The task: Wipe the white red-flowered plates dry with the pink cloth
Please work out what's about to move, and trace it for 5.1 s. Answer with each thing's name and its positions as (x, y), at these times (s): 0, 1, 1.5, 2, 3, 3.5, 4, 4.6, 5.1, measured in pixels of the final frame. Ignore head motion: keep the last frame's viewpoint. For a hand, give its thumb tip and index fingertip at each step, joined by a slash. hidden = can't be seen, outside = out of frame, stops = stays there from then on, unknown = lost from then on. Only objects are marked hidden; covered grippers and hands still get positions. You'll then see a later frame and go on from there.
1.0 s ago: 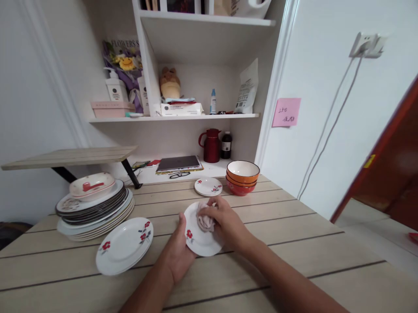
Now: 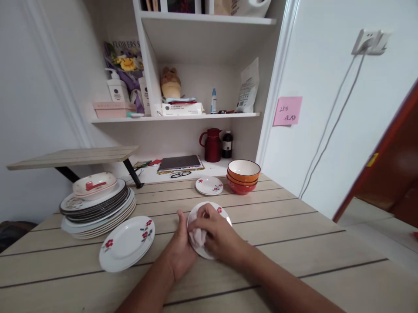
pink cloth: (198, 231) (214, 221) (210, 208) (208, 237) (202, 237) (213, 243) (215, 226) (216, 221) (211, 210)
left hand: (187, 211)/(211, 213) (193, 212)/(206, 211) (195, 213)/(210, 212) (194, 213)/(207, 211) (189, 212)/(212, 214) (191, 212)/(209, 212) (193, 213)/(206, 211) (196, 214)/(206, 210) (192, 211)/(206, 209)
right hand: (205, 235)/(188, 229) (223, 224)/(207, 214) (217, 215)/(209, 200) (220, 238)/(199, 235) (215, 239)/(193, 234) (225, 244)/(203, 238) (224, 233)/(207, 221) (226, 227)/(209, 217) (219, 217)/(205, 207)

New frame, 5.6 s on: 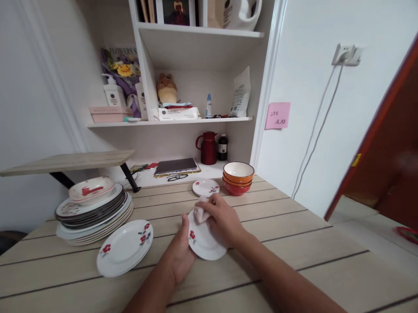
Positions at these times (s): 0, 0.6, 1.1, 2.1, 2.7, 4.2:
small white plate with red flowers: (207, 234) (208, 233) (207, 236) (199, 227) stops
pink cloth: (201, 211) (204, 209) (195, 229) (205, 225) (208, 221) (216, 211)
left hand: (190, 215)/(206, 213) (188, 215)/(205, 214) (186, 214)/(208, 215) (189, 215)/(194, 208) (180, 211)/(193, 208) (195, 218)/(194, 210)
right hand: (210, 219)/(197, 211) (213, 219)/(199, 207) (204, 232)/(187, 221) (211, 231)/(199, 223) (214, 226)/(203, 217) (216, 217)/(211, 200)

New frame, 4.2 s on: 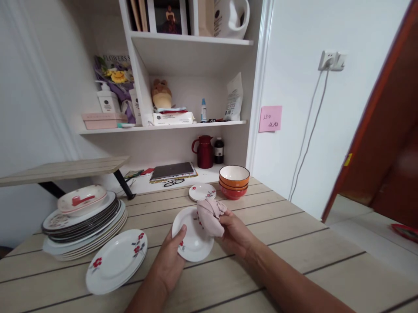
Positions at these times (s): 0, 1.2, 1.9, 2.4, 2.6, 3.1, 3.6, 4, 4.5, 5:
small white plate with red flowers: (193, 233) (194, 234) (194, 234) (199, 237) (199, 237) (201, 236) (203, 240) (205, 243) (205, 242) (197, 232)
pink cloth: (212, 217) (222, 207) (218, 210) (207, 218) (203, 220) (203, 217) (197, 222) (194, 230) (192, 232) (206, 214)
left hand: (190, 225)/(190, 217) (192, 237)/(189, 220) (194, 234)/(191, 221) (197, 232)/(195, 219) (199, 233)/(194, 217) (202, 233)/(197, 217) (204, 238)/(200, 219) (205, 240)/(201, 222) (205, 242)/(201, 225) (195, 230)/(191, 215)
right hand: (212, 223)/(207, 205) (222, 212)/(220, 196) (219, 213)/(216, 199) (215, 222)/(203, 206) (210, 231)/(198, 209) (206, 225)/(199, 212) (208, 230)/(190, 220) (205, 234)/(188, 237) (205, 238)/(188, 239) (215, 223)/(201, 213)

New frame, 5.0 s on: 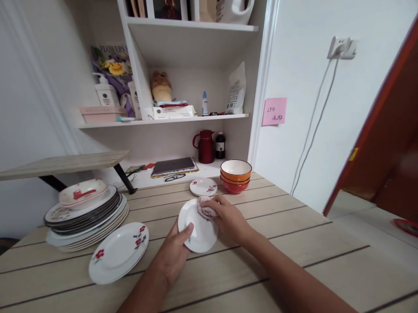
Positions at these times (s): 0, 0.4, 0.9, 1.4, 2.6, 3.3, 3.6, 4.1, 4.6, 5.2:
small white plate with red flowers: (198, 225) (186, 219) (200, 227) (201, 230) (202, 228) (201, 230) stops
pink cloth: (207, 208) (204, 223) (198, 211) (193, 231) (197, 243) (196, 235) (208, 214) (198, 215) (196, 240) (200, 236)
left hand: (195, 223)/(192, 209) (183, 215)/(182, 204) (180, 212)/(197, 208) (181, 212)/(203, 213) (184, 214)/(202, 215) (184, 213)/(203, 214) (183, 213)/(196, 210) (185, 214)/(199, 211) (182, 213)/(203, 214) (186, 213)/(205, 215)
right hand: (216, 217)/(201, 207) (214, 232)/(201, 227) (203, 222)/(193, 212) (202, 239)/(186, 234) (208, 251)/(193, 246) (207, 242)/(190, 235) (218, 223)/(206, 216) (207, 221)/(194, 216) (207, 244)/(189, 237) (210, 243)/(194, 236)

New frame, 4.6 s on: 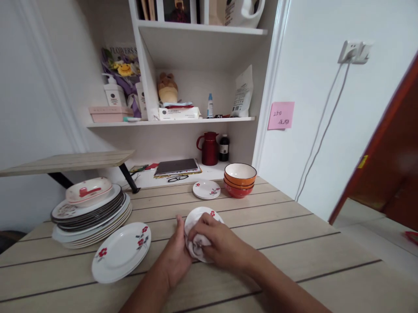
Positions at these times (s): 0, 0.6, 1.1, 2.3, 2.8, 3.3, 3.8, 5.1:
pink cloth: (199, 243) (203, 240) (218, 240) (216, 231) (209, 216) (199, 234) (212, 241) (217, 220)
left hand: (185, 215)/(206, 218) (189, 216)/(208, 218) (196, 220)/(201, 214) (186, 218)/(201, 215) (185, 216)/(203, 214) (187, 216)/(207, 217) (188, 217)/(205, 217) (195, 222)/(203, 217)
right hand: (210, 248)/(192, 240) (213, 247)/(197, 239) (223, 250)/(211, 242) (225, 237)/(212, 231) (218, 224)/(205, 215) (209, 237)/(192, 229) (221, 247)/(206, 240) (225, 225)/(214, 216)

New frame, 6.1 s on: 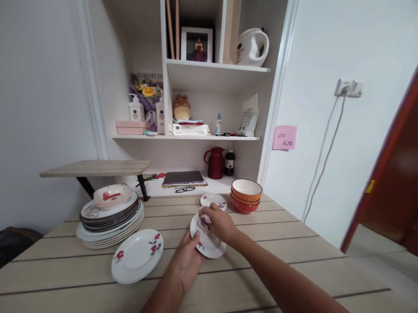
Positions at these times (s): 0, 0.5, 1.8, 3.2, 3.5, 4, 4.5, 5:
small white plate with red flowers: (208, 235) (207, 234) (218, 240) (211, 235) (213, 237) stops
pink cloth: (204, 220) (212, 244) (208, 234) (219, 235) (209, 237) (221, 250) (217, 230) (211, 221)
left hand: (203, 230)/(202, 218) (199, 226)/(203, 218) (217, 245)/(216, 228) (203, 226)/(206, 219) (197, 222)/(213, 220) (198, 223)/(213, 221) (199, 225)/(211, 222) (196, 224)/(210, 221)
right hand: (209, 224)/(203, 220) (216, 249)/(207, 242) (216, 242)/(204, 240) (226, 246)/(219, 242) (214, 245)/(205, 241) (228, 257)/(219, 253) (225, 238)/(217, 233) (221, 234)/(211, 228)

